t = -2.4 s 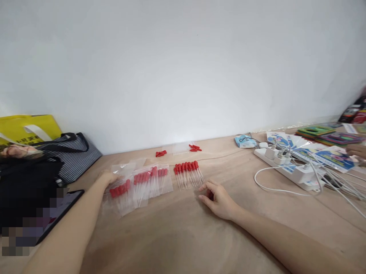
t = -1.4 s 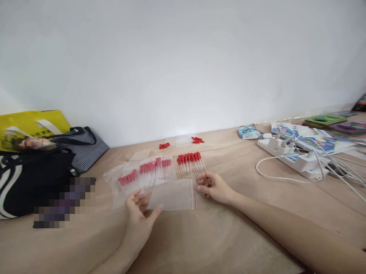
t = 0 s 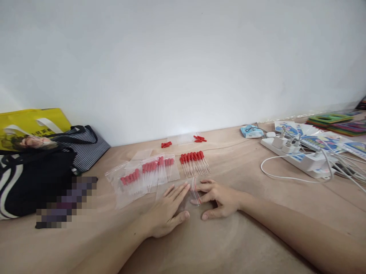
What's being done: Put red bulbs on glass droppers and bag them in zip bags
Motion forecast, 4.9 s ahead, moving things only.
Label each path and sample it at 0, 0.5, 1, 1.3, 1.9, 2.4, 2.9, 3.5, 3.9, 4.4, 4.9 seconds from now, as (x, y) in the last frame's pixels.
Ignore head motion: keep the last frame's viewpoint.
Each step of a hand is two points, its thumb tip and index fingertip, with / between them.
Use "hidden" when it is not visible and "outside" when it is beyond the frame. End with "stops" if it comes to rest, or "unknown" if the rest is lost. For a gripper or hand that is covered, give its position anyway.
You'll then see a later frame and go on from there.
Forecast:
clear zip bag: (178, 196) (192, 198) (194, 199) (194, 199) (193, 198) (196, 196) (195, 191) stops
glass dropper with red bulb: (205, 161) (205, 161) (205, 161) (204, 161) (220, 174) (200, 190) (196, 185) stops
glass dropper with red bulb: (201, 161) (201, 161) (201, 161) (201, 161) (201, 161) (201, 161) (201, 161) (201, 161) (205, 159) (230, 169) (212, 175)
left hand: (188, 215)/(191, 186) (184, 211)/(190, 191) (183, 211)/(190, 193) (183, 212)/(190, 193) (183, 211)/(189, 192) (187, 209)/(192, 189) (181, 205)/(186, 193) (180, 206)/(183, 189) (180, 207)/(184, 191) (181, 206)/(184, 190) (181, 206)/(185, 187)
right hand: (206, 223)/(191, 207) (216, 213)/(208, 210) (200, 152)/(202, 151) (200, 151)/(202, 152) (225, 159)/(227, 164) (210, 191)/(211, 186) (208, 182)/(206, 184) unknown

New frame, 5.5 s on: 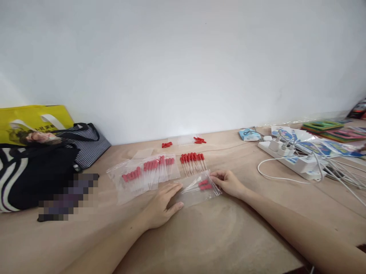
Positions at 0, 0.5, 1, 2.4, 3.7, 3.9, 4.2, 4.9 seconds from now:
glass dropper with red bulb: (204, 162) (203, 162) (216, 160) (211, 181) (198, 188) stops
left hand: (182, 203)/(184, 186) (179, 204)/(177, 199) (179, 203)/(179, 197) (181, 204)/(184, 191) (181, 205)/(184, 190) (181, 205)/(184, 191) (182, 205)/(188, 191) (181, 206)/(187, 192)
right hand: (209, 178)/(208, 183) (201, 159)/(203, 158) (207, 158)/(210, 160) (218, 173)/(217, 171) (208, 187)/(214, 195) (209, 183)/(213, 187) (207, 160)/(208, 163) (203, 152)/(205, 154)

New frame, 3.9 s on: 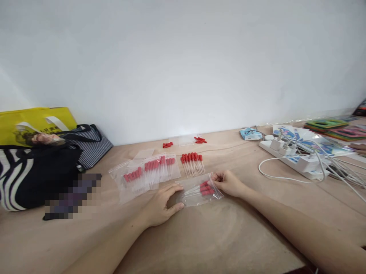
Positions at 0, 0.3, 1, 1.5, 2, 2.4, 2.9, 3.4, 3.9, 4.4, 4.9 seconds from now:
glass dropper with red bulb: (202, 164) (202, 164) (204, 160) (223, 168) (206, 178) (198, 185) (197, 186) (197, 186) (197, 186) hidden hidden
glass dropper with red bulb: hidden hidden hidden (196, 163) (196, 163) (196, 163) (196, 163) (196, 163) (224, 167) (201, 181) (196, 184)
glass dropper with red bulb: hidden hidden hidden (199, 163) (199, 163) (199, 163) (199, 163) (199, 161) (213, 164) (223, 165) (223, 165)
right hand: (209, 183)/(213, 187) (208, 160)/(209, 163) (204, 152)/(205, 153) (229, 161)/(231, 160) (214, 172)/(217, 172) (205, 180)/(208, 182) (203, 159)/(205, 160) (195, 150)/(196, 152) (231, 155)/(233, 158) (211, 174)/(212, 175) (205, 176)/(203, 178)

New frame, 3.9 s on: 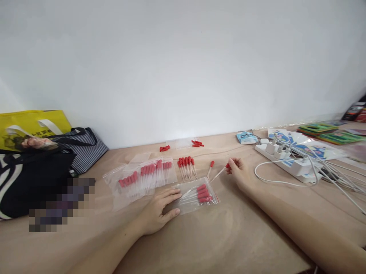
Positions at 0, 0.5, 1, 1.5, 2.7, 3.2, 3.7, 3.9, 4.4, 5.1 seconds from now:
clear zip bag: (194, 196) (193, 196) (194, 195) (193, 195) (199, 194) (216, 168) stops
clear zip bag: hidden hidden hidden hidden (111, 178) (112, 178) (109, 159) (153, 175) (183, 207) (185, 206)
glass dropper with red bulb: (221, 171) (198, 186) (193, 189) (191, 190) hidden hidden hidden hidden hidden hidden
glass dropper with red bulb: (210, 169) (219, 170) (219, 170) (214, 173) (216, 173) (212, 150) (212, 162) (211, 167) (210, 187) (212, 190)
left hand: (179, 210)/(183, 196) (179, 211)/(183, 194) (179, 210)/(183, 194) (178, 211)/(183, 194) (153, 181)/(155, 177) (120, 173)/(112, 174) (106, 152)/(91, 144) (146, 163)/(146, 155) (178, 220)/(182, 194) (179, 221)/(182, 195)
right hand: (228, 160)/(230, 163) (208, 178)/(209, 180) (202, 181)/(201, 182) (214, 174)/(211, 171) (216, 186)/(217, 185) (216, 155)/(213, 156) (212, 167)/(207, 162) (214, 169)/(209, 164) (218, 188)/(209, 185) (217, 191)/(209, 190)

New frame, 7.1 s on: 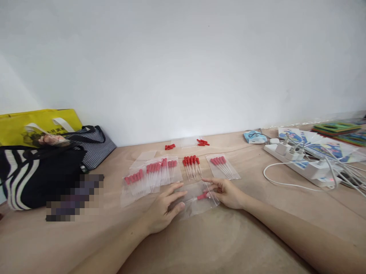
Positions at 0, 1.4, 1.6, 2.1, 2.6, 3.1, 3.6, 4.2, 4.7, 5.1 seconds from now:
glass dropper with red bulb: hidden (223, 166) (225, 173) (213, 179) (200, 193) (197, 195) (197, 195) (197, 195) hidden hidden
glass dropper with red bulb: hidden (200, 167) (200, 167) (200, 167) (200, 167) (200, 167) (207, 158) (227, 173) (208, 182) (198, 192)
left hand: (183, 205)/(188, 195) (180, 214)/(187, 200) stops
right hand: (207, 197)/(201, 181) (229, 153)/(229, 153) (231, 159)/(231, 160) (221, 171)/(223, 171) (207, 189)/(208, 192) (203, 165)/(204, 162) (203, 153)/(203, 146) (226, 167)/(229, 164) (214, 174)/(217, 177) (207, 184)/(208, 187)

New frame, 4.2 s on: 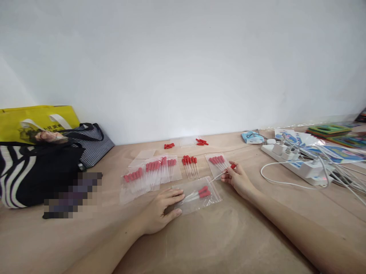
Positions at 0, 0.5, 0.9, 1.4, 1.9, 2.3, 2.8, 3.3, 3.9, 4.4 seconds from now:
glass dropper with red bulb: (226, 171) (208, 180) (197, 190) (195, 191) (195, 191) (195, 191) (195, 191) hidden hidden hidden
glass dropper with red bulb: hidden hidden hidden hidden (193, 167) (220, 161) (217, 172) (197, 187) (195, 192) (195, 192)
glass dropper with red bulb: hidden hidden hidden hidden hidden (196, 165) (196, 165) (196, 165) (196, 165) (198, 158)
right hand: (225, 166)/(228, 163) (213, 173)/(216, 176) (206, 182)/(207, 185) (211, 171)/(209, 172) (192, 159)/(194, 161) (223, 148)/(223, 150) (224, 161)/(226, 164) (204, 179)/(205, 180) (207, 166)/(206, 167) (193, 154)/(194, 157)

